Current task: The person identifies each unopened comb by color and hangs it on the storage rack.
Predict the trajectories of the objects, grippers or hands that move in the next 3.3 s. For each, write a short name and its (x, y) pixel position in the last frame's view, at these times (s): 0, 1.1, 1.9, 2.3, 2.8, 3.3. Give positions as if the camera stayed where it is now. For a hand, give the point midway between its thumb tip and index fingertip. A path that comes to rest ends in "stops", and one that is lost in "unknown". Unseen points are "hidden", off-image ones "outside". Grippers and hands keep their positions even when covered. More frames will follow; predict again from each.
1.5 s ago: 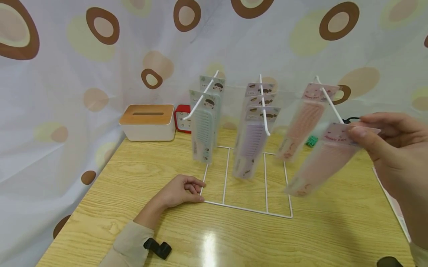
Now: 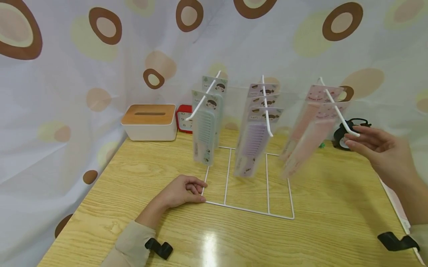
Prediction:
pink packaged comb: (399, 206) (399, 206) (388, 210) (378, 203) (357, 191) hidden
right hand: (348, 136) (382, 173) (366, 169) (361, 157) (369, 150) unknown

